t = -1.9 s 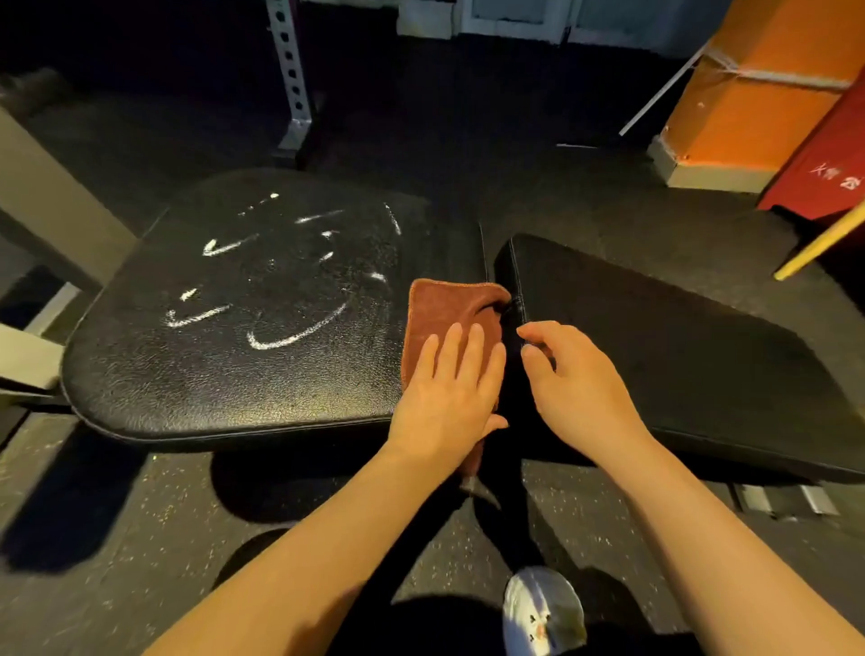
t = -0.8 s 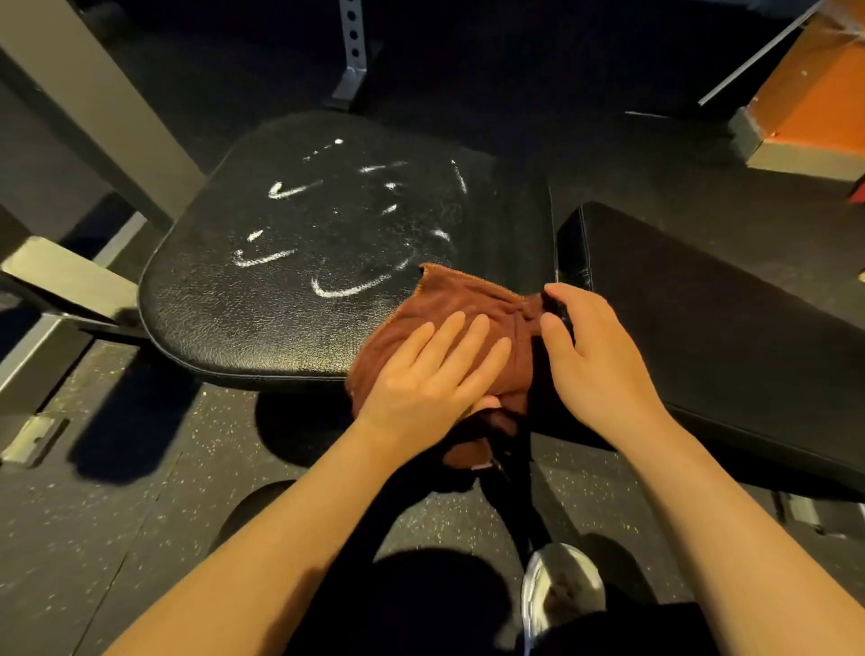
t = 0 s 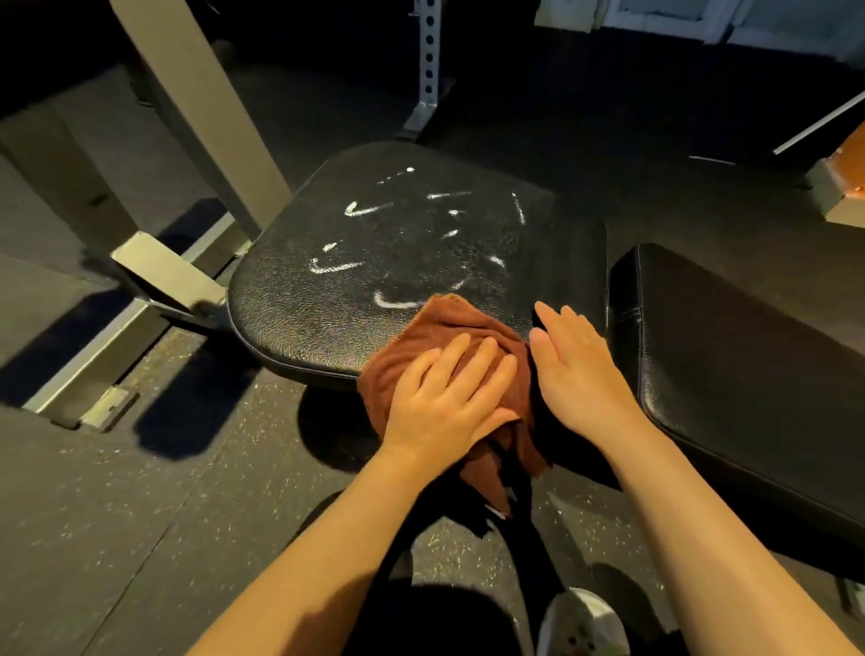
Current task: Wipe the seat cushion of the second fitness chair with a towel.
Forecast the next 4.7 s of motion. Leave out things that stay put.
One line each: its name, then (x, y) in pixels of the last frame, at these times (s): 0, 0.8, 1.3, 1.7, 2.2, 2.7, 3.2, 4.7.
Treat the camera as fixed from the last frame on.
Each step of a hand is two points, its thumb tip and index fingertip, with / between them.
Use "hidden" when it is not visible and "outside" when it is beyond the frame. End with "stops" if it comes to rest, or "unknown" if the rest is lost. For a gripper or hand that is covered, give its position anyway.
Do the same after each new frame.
reddish-brown towel: (451, 388) (387, 377) (323, 352) (382, 376) (308, 340) (313, 324) (311, 305) (389, 347)
left hand: (517, 396)/(505, 352) (445, 374)/(423, 338) (333, 354)/(315, 316) (434, 361)/(418, 331) (306, 312)/(308, 293) (347, 256)/(337, 240) (331, 271)/(296, 223) (493, 341)/(496, 296)
right hand: (535, 330)/(537, 300) (469, 323)/(475, 281) (461, 328)/(472, 293) (462, 322)/(471, 288) (382, 334)/(387, 292) (374, 325)/(392, 296) (397, 322)/(406, 293) (525, 237)/(523, 199)

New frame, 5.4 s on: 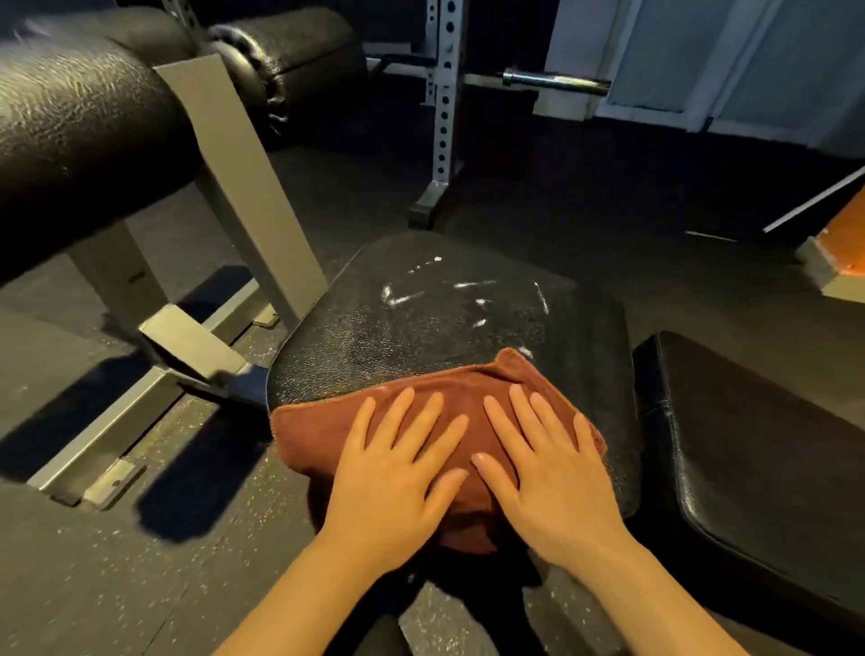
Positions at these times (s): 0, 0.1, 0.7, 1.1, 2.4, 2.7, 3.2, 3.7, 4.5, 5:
reddish-brown towel: (443, 436) (475, 449) (497, 432) (506, 432) (537, 404) (544, 397) (552, 351) (557, 363) (554, 387) (525, 366)
left hand: (460, 468)/(459, 427) (492, 465)/(495, 426) (535, 413)/(526, 364) (420, 387)/(408, 342) (416, 375)/(394, 356) (417, 383)/(390, 355) (423, 389)/(399, 353) (429, 387)/(401, 346) (397, 366)/(379, 343) (390, 365)/(377, 341)
right hand: (479, 444)/(488, 414) (527, 458)/(527, 402) (537, 370)/(538, 335) (495, 372)/(543, 341) (493, 383)/(516, 339) (520, 327)/(543, 295) (515, 308)/(541, 285) (526, 301)/(548, 274) (509, 371)/(523, 334) (477, 310)/(506, 273)

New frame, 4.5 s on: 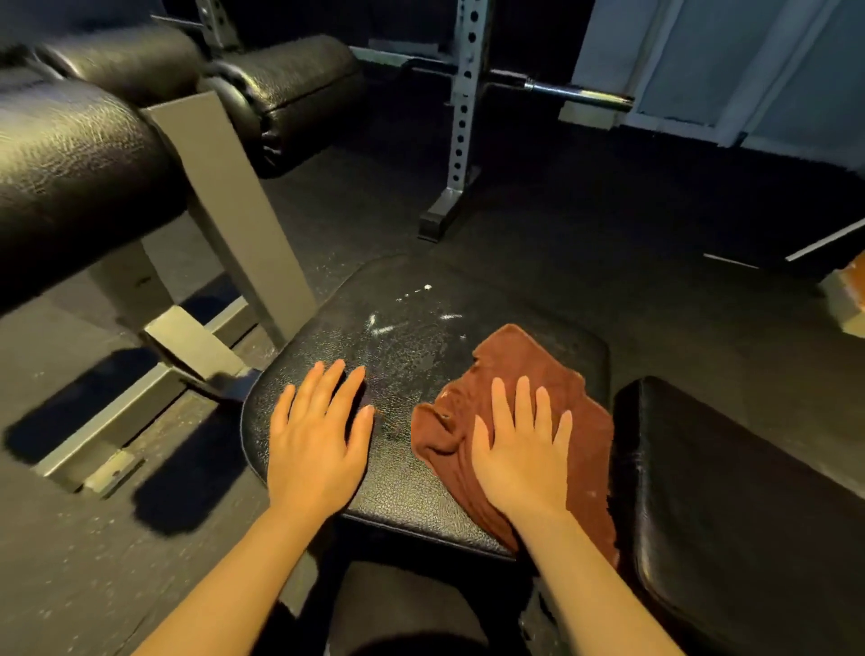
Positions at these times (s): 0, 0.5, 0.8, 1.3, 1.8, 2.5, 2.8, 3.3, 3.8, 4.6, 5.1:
reddish-brown towel: (522, 433) (502, 404) (470, 334) (477, 399) (491, 424) (449, 324) (460, 398) (475, 388) (448, 318) (410, 385) (417, 320)
left hand: (366, 404)/(355, 375) (359, 403)/(351, 375) (357, 404)/(355, 376) (350, 402)/(341, 381) (359, 403)/(353, 384) (356, 400)/(351, 369) (352, 399)/(344, 372) (357, 399)/(351, 375) (353, 397)/(350, 377) (340, 394)/(321, 355) (344, 398)/(336, 366)
right hand: (477, 415)/(500, 374) (458, 343)/(492, 307) (423, 294)/(439, 261) (434, 387)/(441, 342) (439, 368)/(456, 326) (391, 305)/(401, 277) (403, 380)/(413, 336) (425, 334)/(440, 299) (403, 297)/(407, 270) (338, 353)/(337, 316) (361, 283)/(371, 258)

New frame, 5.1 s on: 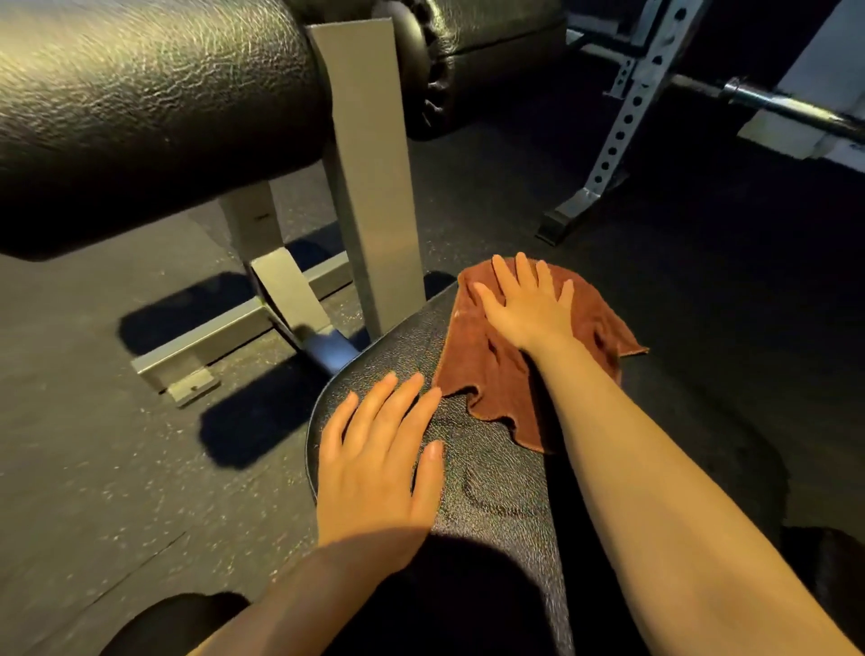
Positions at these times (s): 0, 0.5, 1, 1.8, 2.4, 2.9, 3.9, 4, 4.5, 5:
reddish-brown towel: (530, 346) (487, 440) (508, 346) (547, 431) (537, 481) (470, 499) (466, 469) (471, 457) (593, 438) (441, 472)
left hand: (432, 436)/(431, 388) (428, 439)/(427, 392) (435, 437)/(445, 416) (436, 436)/(433, 389) (435, 440)/(428, 385) (312, 424)/(324, 387) (341, 472)/(351, 416) (365, 482)/(372, 415) (423, 530)/(416, 441) (378, 541)/(384, 451)
right hand: (479, 286)/(496, 258) (418, 444)/(407, 372) (471, 271)/(502, 250) (490, 399)/(506, 348) (431, 425)/(464, 367) (372, 486)/(420, 383) (348, 452)/(391, 366) (367, 423)/(400, 351) (556, 387)/(601, 348) (352, 450)/(338, 383)

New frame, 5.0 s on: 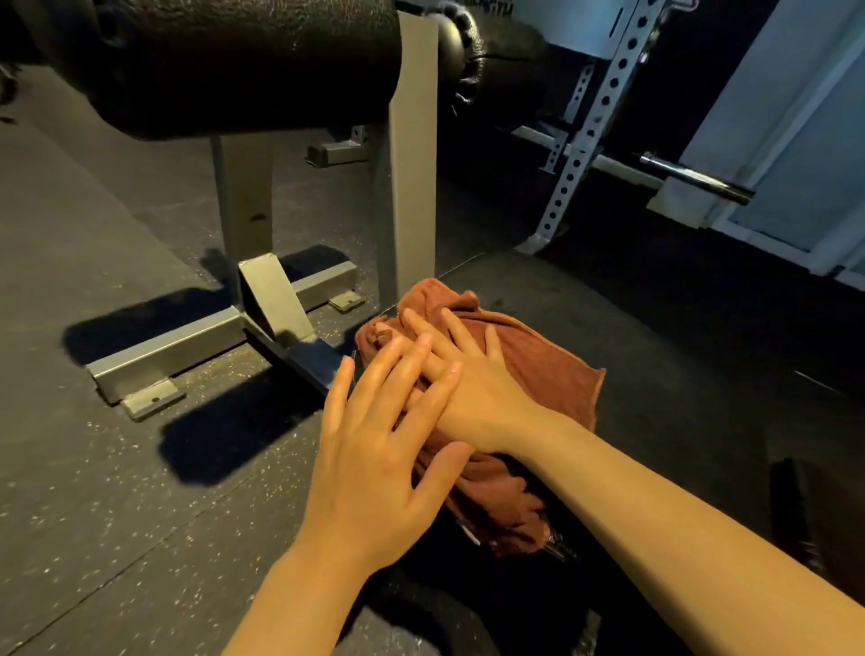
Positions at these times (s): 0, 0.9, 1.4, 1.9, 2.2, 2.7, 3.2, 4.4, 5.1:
reddish-brown towel: (484, 403) (648, 422) (658, 447) (638, 471) (661, 486) (698, 549) (678, 452) (576, 344) (603, 335)
left hand: (462, 423)/(452, 354) (473, 418)/(457, 371) (517, 419)/(475, 381) (522, 417)/(483, 369) (530, 419)/(492, 358) (529, 419)/(488, 360) (484, 412)/(475, 381) (536, 292)/(519, 286) (533, 296)/(509, 273)
right hand: (396, 386)/(381, 324) (616, 381)/(636, 347) (639, 367)/(657, 348) (542, 434)/(544, 372) (644, 408)/(655, 371) (675, 493)/(688, 442) (644, 377)/(665, 356) (564, 284)/(585, 278) (564, 301)/(581, 302)

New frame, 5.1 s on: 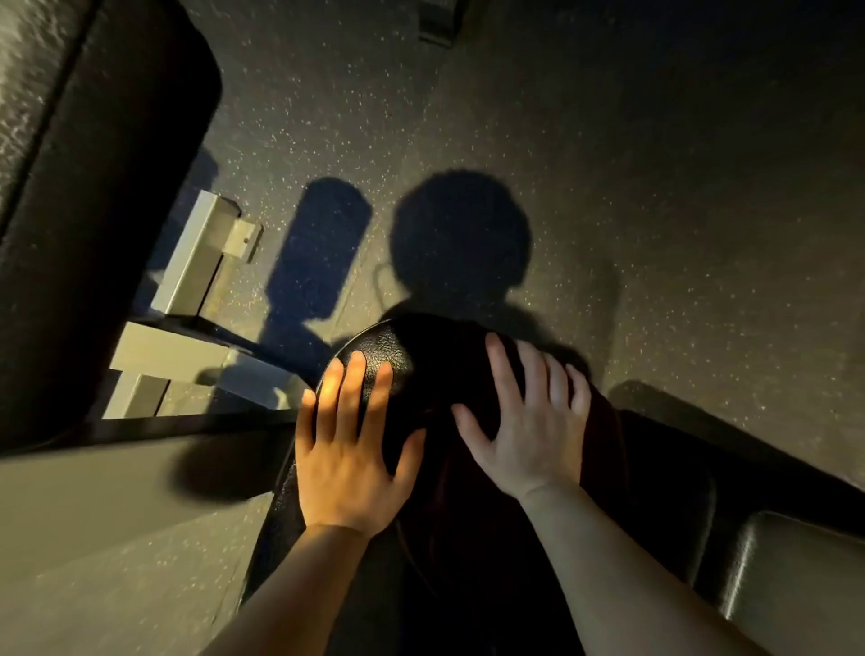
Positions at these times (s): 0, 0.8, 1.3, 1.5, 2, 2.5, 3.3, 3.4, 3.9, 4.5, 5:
reddish-brown towel: (514, 467) (544, 479) (598, 501) (610, 502) (610, 513) (608, 521) (588, 481) (583, 469) (552, 429) (566, 442) (567, 471)
left hand: (413, 427)/(376, 364) (438, 439)/(407, 367) (510, 423)/(519, 353) (511, 420)/(519, 353) (512, 415)/(517, 351) (510, 413)/(516, 350) (450, 379)/(442, 324) (445, 383)/(438, 325) (437, 388)/(443, 323) (437, 391)/(442, 325) (450, 380)/(444, 322)
right hand: (461, 401)/(498, 340) (519, 433)/(551, 369) (541, 420)/(568, 378) (560, 444)/(582, 387) (641, 436)/(632, 423) (599, 446)/(613, 415) (530, 419)/(544, 368) (506, 409)/(522, 359) (474, 377)/(491, 339) (476, 392)/(493, 345) (534, 435)/(561, 389)

